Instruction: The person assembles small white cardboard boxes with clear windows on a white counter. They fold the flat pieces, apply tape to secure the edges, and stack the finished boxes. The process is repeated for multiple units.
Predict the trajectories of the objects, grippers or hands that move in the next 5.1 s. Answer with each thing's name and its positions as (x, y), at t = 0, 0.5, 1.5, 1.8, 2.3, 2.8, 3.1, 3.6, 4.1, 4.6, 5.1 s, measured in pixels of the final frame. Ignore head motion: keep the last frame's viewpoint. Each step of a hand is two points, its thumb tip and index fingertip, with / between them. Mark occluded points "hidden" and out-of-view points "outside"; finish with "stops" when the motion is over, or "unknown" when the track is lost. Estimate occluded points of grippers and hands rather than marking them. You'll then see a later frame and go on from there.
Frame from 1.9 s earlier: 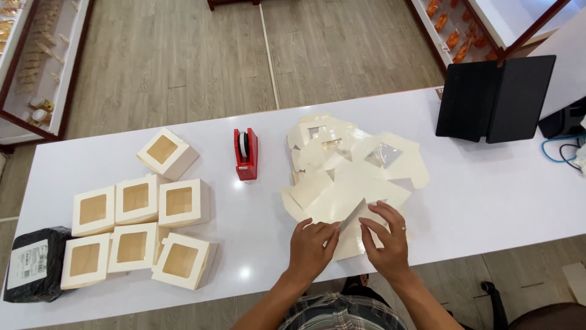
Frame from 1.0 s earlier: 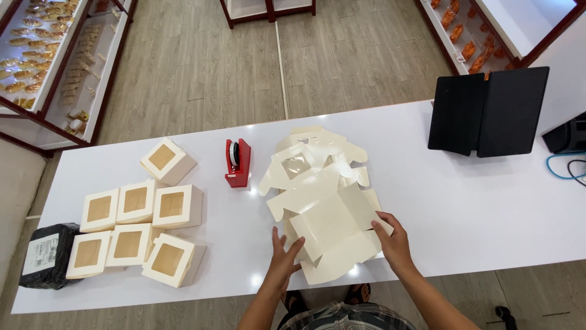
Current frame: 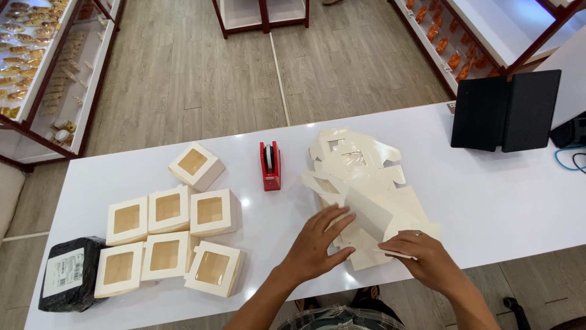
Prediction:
white cardboard box blank with clear window: (371, 218) (364, 266) (377, 220) (359, 216) (327, 222) (310, 208) (337, 214) (405, 217) (405, 217) (335, 228) (294, 240)
left hand: (353, 250)/(353, 218) (359, 272)/(363, 242) (391, 232)/(394, 235) (371, 231)/(375, 231) (334, 234)/(338, 234) (325, 236)/(331, 234) (350, 231)/(357, 228) (427, 233)/(427, 235) (426, 236)/(426, 236) (351, 246)/(352, 246) (307, 261)/(312, 258)
right hand: (393, 255)/(377, 246) (403, 304)/(395, 298) (414, 228)/(413, 229) (394, 226)/(393, 224) (358, 229)/(356, 229) (346, 235)/(347, 234) (375, 224)/(371, 223) (447, 223)/(443, 223) (443, 230)/(439, 229) (372, 232)/(368, 232) (331, 254)/(326, 253)

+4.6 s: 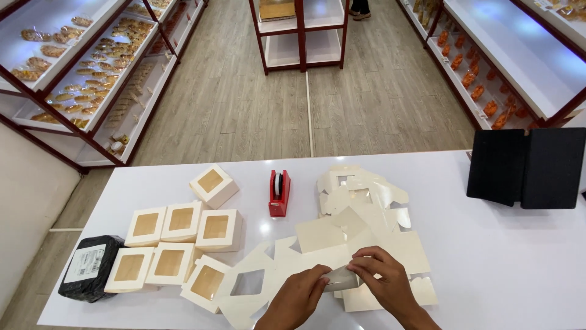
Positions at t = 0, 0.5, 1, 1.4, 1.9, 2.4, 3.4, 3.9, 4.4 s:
white cardboard box blank with clear window: (316, 258) (277, 264) (273, 266) (309, 265) (373, 261) (337, 262) (277, 263) (288, 264) (350, 256)
left hand: (327, 279)/(330, 279) (284, 286)/(291, 285) (284, 288)/(290, 284) (320, 291)/(327, 287) (390, 288)/(391, 290) (347, 285)/(351, 283) (285, 286)/(290, 284) (299, 282)/(304, 280) (364, 279)/(367, 279)
right hand: (352, 268)/(348, 268) (310, 283)/(305, 282) (305, 289)/(301, 286) (344, 290)/(338, 287) (407, 285)/(407, 281) (374, 291)/(370, 287) (312, 286)/(303, 283) (332, 275)/(321, 277) (389, 276)/(382, 282)

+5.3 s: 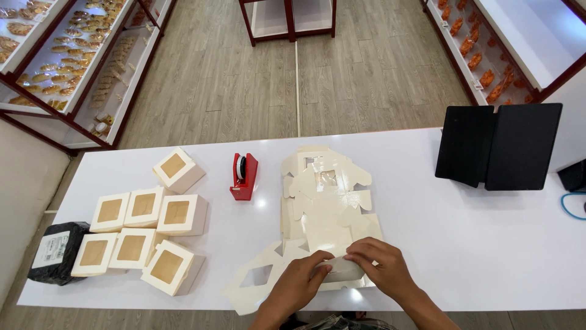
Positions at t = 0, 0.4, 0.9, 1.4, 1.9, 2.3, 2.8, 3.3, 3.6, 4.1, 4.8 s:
white cardboard box blank with clear window: (316, 250) (270, 257) (227, 272) (210, 273) (223, 276) (262, 269) (332, 301) (318, 276) (306, 276) (284, 249) (281, 253)
left hand: (328, 267)/(332, 266) (271, 272)/(278, 274) (227, 289)/(237, 287) (202, 290)/(218, 281) (218, 291)/(232, 289) (262, 312)/(274, 304) (334, 328)/(351, 321) (322, 303)/(328, 305) (314, 299)/(304, 305) (285, 268)/(298, 268) (280, 267)/(290, 269)
right hand: (349, 256)/(346, 256) (295, 269)/(291, 269) (252, 282)/(247, 284) (249, 270)/(253, 269) (249, 307)/(251, 294) (308, 305)/(300, 307) outside (358, 323)/(353, 317) (332, 298)/(331, 293) (309, 268)/(305, 264) (302, 271)/(300, 262)

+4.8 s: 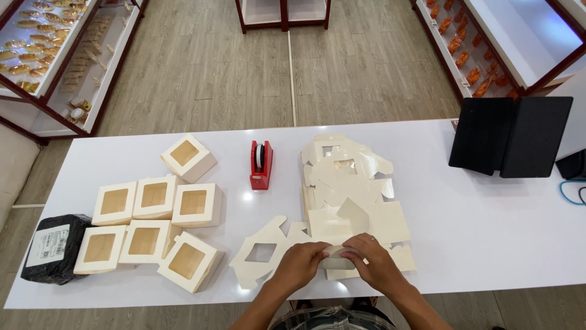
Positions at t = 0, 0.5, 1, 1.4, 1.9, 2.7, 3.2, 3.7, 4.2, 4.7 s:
white cardboard box blank with clear window: (322, 238) (373, 221) (378, 216) (353, 211) (334, 210) (346, 224) (350, 247) outside outside (151, 308)
left hand: (326, 252)/(334, 254) (375, 233)/(373, 216) (387, 233)/(388, 217) (365, 229)/(367, 213) (348, 226)/(358, 206) (359, 240)/(370, 219) (363, 263)/(365, 249) outside outside (175, 326)/(168, 291)
right hand: (345, 255)/(343, 246) (408, 215)/(409, 206) (409, 223)/(410, 220) (385, 228)/(385, 225) (370, 228)/(367, 231) (381, 236)/(377, 239) (376, 254)/(375, 258) outside outside (170, 318)/(166, 327)

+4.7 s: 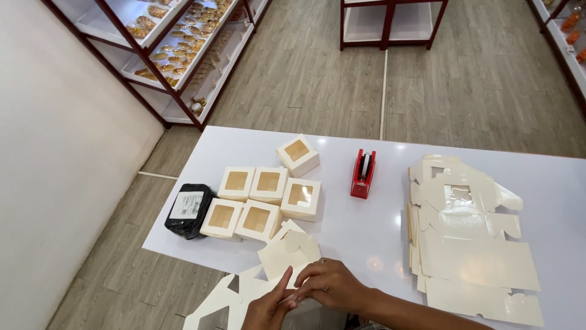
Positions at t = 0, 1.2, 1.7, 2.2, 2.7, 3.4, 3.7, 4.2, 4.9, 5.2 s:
white cardboard box blank with clear window: (279, 280) (266, 194) (279, 202) (389, 218) (414, 229) (385, 249) (354, 251) (312, 252) (329, 284) outside
left hand: (292, 302)/(290, 269) (259, 257)/(262, 225) (248, 225)/(257, 212) (344, 238)/(339, 215) (410, 270)/(408, 269) (383, 296)/(397, 302) (355, 287)/(366, 291) (300, 250)/(314, 255) (315, 259)/(328, 268) outside
right hand: (298, 293)/(297, 299) (261, 264)/(262, 249) (312, 268)/(316, 256) (408, 271)/(422, 253) (448, 271)/(436, 265) (413, 261)/(413, 264) (370, 255)/(358, 251) (322, 264)/(329, 240) (350, 276)/(349, 265) outside

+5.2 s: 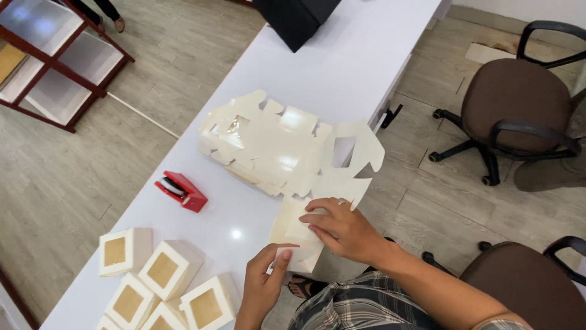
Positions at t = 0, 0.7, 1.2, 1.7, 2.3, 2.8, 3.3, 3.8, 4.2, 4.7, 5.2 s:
white cardboard box blank with clear window: (322, 197) (454, 154) (297, 161) (258, 152) (265, 173) (296, 138) (293, 147) (270, 201) (259, 220) (257, 219) (272, 194)
left hand: (288, 251)/(301, 247) (428, 205)/(425, 207) (321, 184)/(329, 199) (281, 175)/(283, 164) (265, 166)/(260, 160) (286, 138)/(290, 129) (278, 147)/(283, 133) (250, 193)/(258, 178) (242, 204)/(252, 192) (246, 199)/(248, 192) (250, 183)/(262, 165)
right hand: (313, 226)/(303, 220) (448, 195)/(432, 198) (344, 225)/(329, 186) (311, 174)/(288, 160) (290, 128)/(275, 134) (303, 106)/(296, 114) (297, 113)/(292, 119) (271, 156)/(266, 164) (272, 181)/(262, 185) (266, 185)/(256, 182) (279, 153)/(265, 155)

